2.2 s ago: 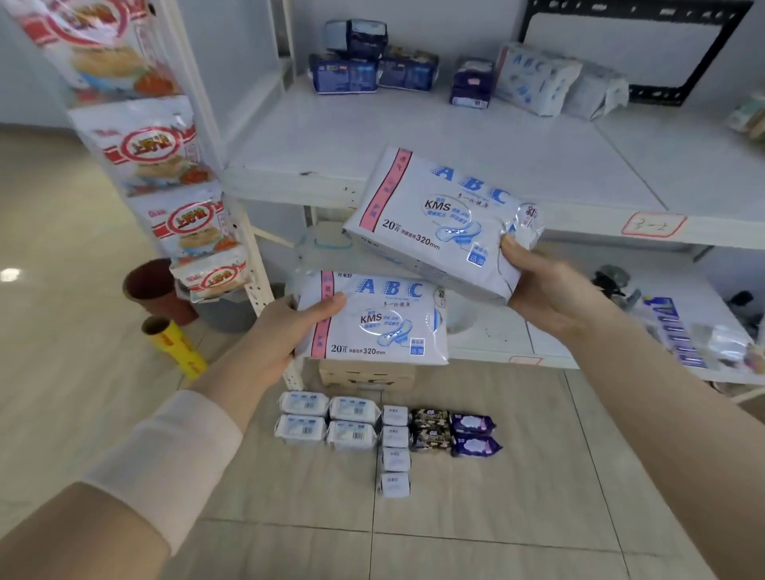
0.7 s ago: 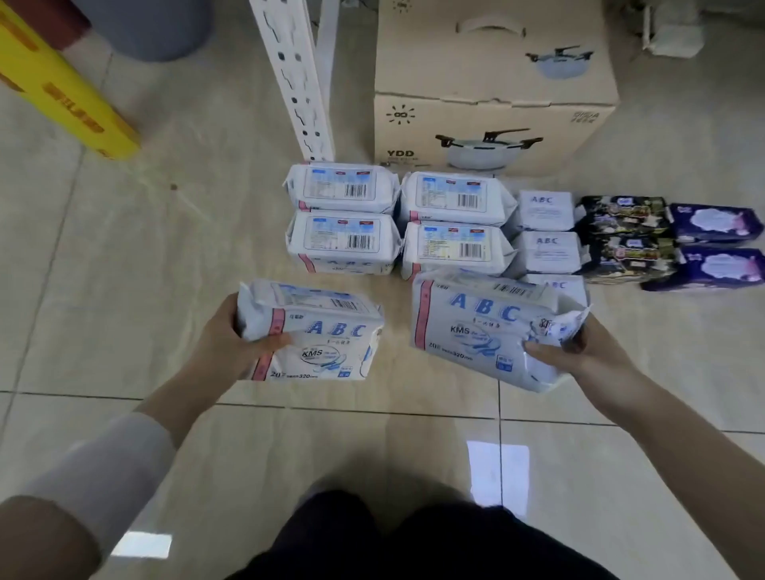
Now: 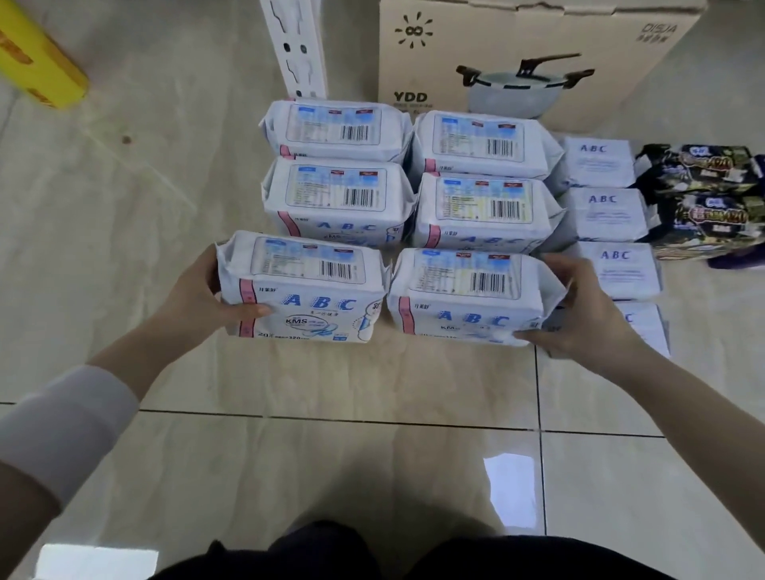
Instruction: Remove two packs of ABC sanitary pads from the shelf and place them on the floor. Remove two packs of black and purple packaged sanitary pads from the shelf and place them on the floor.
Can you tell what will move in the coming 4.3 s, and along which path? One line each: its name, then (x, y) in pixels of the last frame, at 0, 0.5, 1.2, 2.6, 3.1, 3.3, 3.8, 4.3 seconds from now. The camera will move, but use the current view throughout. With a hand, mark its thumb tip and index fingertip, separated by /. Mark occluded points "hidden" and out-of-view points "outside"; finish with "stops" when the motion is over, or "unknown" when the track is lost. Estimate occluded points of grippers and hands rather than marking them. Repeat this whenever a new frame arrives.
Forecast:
white ABC sanitary pad pack: (304, 287) (323, 273) (329, 264) hidden hidden hidden hidden hidden
white ABC sanitary pad pack: (472, 295) (480, 287) (480, 275) (558, 252) stops
left hand: (270, 315)/(261, 251) (295, 313)/(272, 256) (306, 301)/(281, 246) unknown
right hand: (514, 337)/(535, 265) (531, 321)/(539, 268) (527, 313)/(536, 257) unknown

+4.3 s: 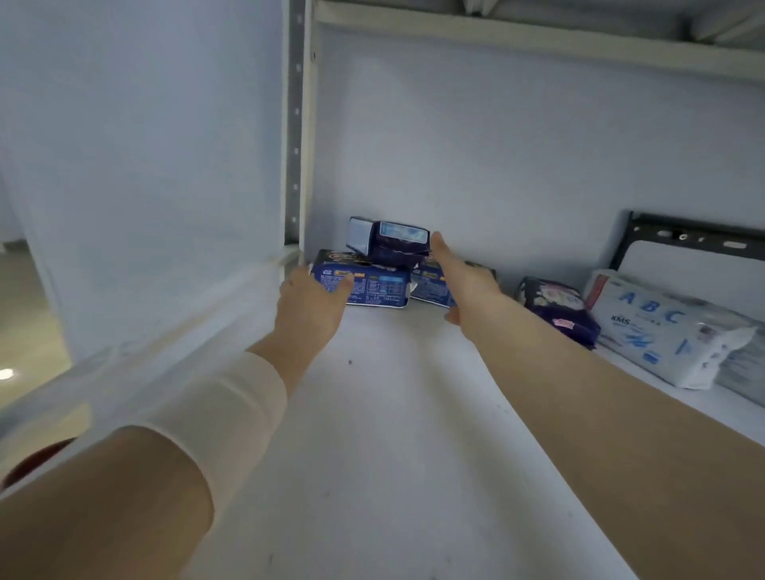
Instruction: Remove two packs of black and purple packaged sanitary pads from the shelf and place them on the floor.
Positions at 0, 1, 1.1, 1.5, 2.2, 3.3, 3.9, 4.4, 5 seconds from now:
black sanitary pad pack: (362, 281) (359, 284) (358, 284) (357, 290) (335, 348) hidden hidden hidden outside
purple sanitary pad pack: (388, 242) (373, 244) (377, 243) (390, 249) (433, 296) hidden hidden hidden outside
left hand: (350, 274)/(307, 264) (339, 264)/(333, 274) (340, 266)/(332, 273) (353, 259)/(335, 267) (317, 332)/(305, 337) unknown
right hand: (428, 231)/(442, 267) (386, 237)/(390, 257) (388, 241)/(393, 261) (406, 255)/(409, 268) (460, 316)/(458, 315) unknown

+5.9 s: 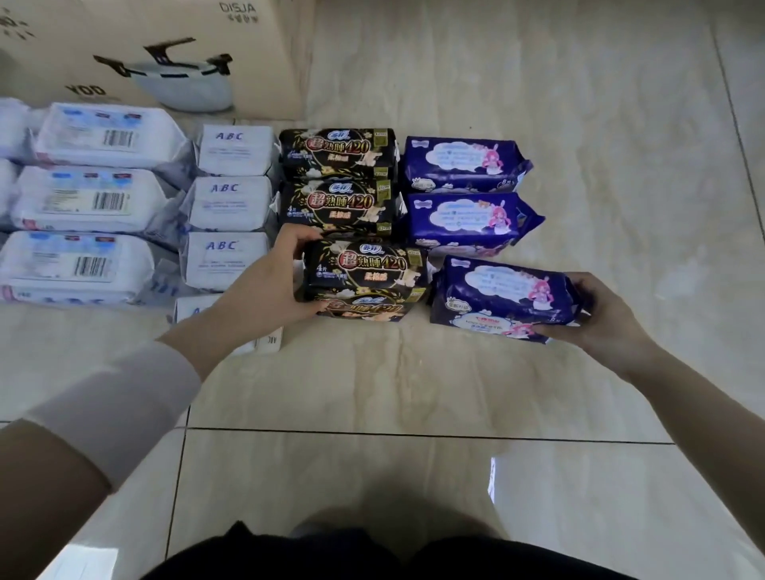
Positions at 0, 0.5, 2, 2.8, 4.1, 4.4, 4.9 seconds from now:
black sanitary pad pack: (362, 279) (345, 272) (345, 260) hidden hidden hidden hidden
purple sanitary pad pack: (504, 300) (475, 277) (466, 272) (485, 238) stops
left hand: (327, 305)/(325, 238) (304, 308)/(282, 249) (311, 299)/(297, 238) unknown
right hand: (533, 333)/(548, 285) (494, 306)/(516, 258) (490, 302)/(512, 247) unknown

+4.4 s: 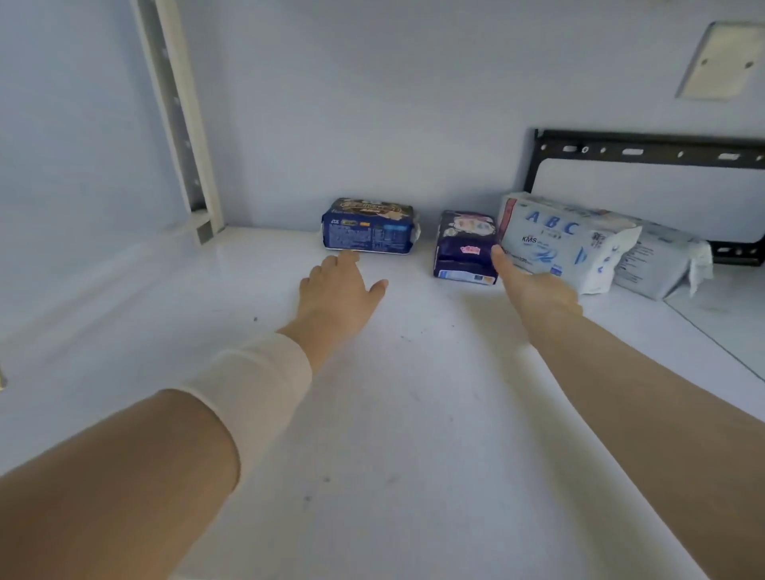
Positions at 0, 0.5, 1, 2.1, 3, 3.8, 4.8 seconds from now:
black sanitary pad pack: (369, 226) (369, 226) (376, 227) (392, 231) (354, 324) hidden outside
purple sanitary pad pack: (467, 246) (467, 246) (466, 244) (473, 233) (539, 350) hidden hidden
left hand: (382, 274)/(352, 249) (350, 208)/(314, 218) (352, 224)/(349, 231) (386, 231)/(352, 218) (326, 343)/(297, 309) unknown
right hand: (494, 244)/(520, 296) (454, 221)/(491, 249) (452, 245)/(477, 247) (464, 237)/(484, 237) (610, 321)/(563, 335) unknown

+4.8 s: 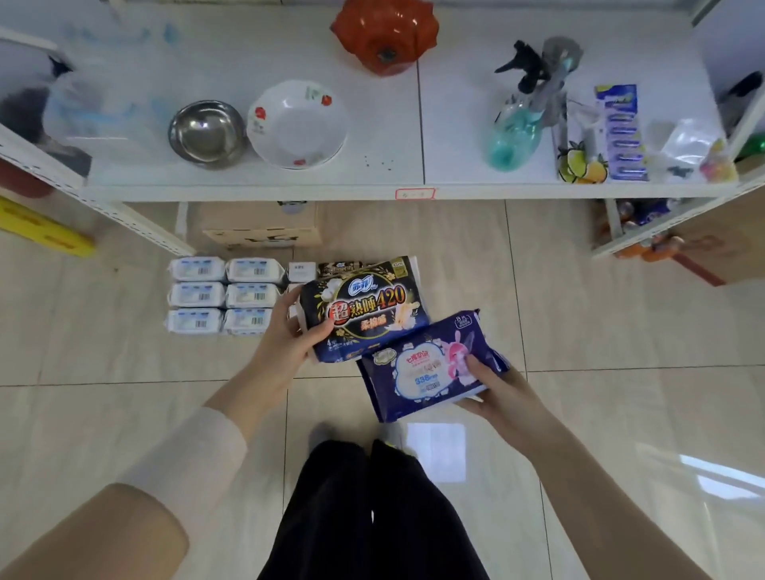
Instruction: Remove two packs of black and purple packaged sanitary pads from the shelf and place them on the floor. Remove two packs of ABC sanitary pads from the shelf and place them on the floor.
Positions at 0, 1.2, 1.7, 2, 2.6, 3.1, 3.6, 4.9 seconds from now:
black sanitary pad pack: (362, 307) (351, 335) (348, 335) (347, 336) (345, 333) (350, 333) hidden hidden
purple sanitary pad pack: (430, 365) (405, 343) (397, 335) (396, 335) (391, 334) (392, 333) (392, 333) hidden
left hand: (332, 325)/(310, 289) (334, 345)/(335, 325) (326, 347)/(329, 328) (336, 349)/(337, 329) (332, 344)/(334, 327) (349, 334)/(346, 320) (369, 311)/(368, 289) outside
right hand: (463, 359)/(455, 350) (416, 353)/(420, 338) (407, 346)/(413, 331) (407, 345)/(416, 328) (404, 342)/(409, 326) (403, 346)/(419, 325) (404, 311)/(414, 284) outside

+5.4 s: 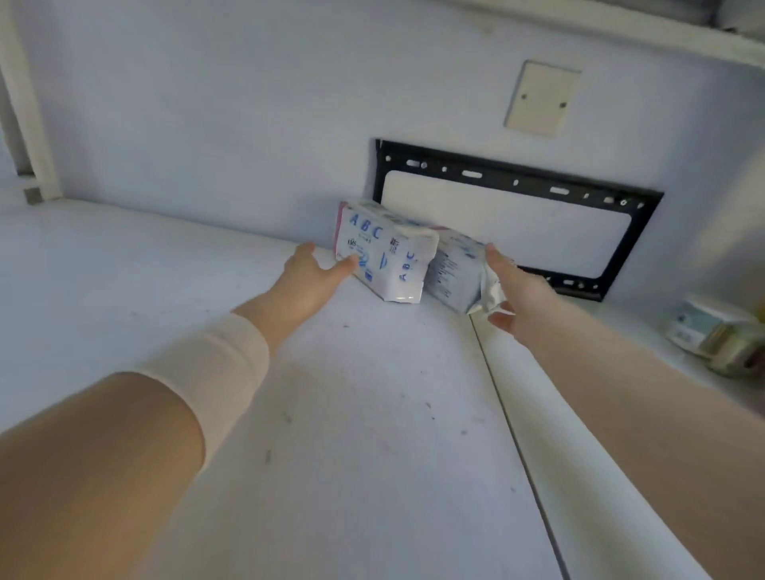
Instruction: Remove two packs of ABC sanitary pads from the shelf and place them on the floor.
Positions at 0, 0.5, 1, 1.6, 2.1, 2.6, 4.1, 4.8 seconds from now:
white ABC sanitary pad pack: (385, 250) (386, 252) (403, 267) (401, 295) (196, 416) hidden hidden hidden
white ABC sanitary pad pack: (464, 271) (461, 272) (484, 246) (474, 230) (366, 154) outside hidden outside
left hand: (357, 251)/(311, 236) (350, 196)/(330, 216) (378, 250)/(350, 235) (376, 288)/(378, 258) (160, 344)/(204, 297) unknown
right hand: (482, 246)/(487, 274) (463, 252)/(467, 266) (471, 258)/(500, 254) (478, 239)/(517, 230) (380, 150)/(454, 152) unknown

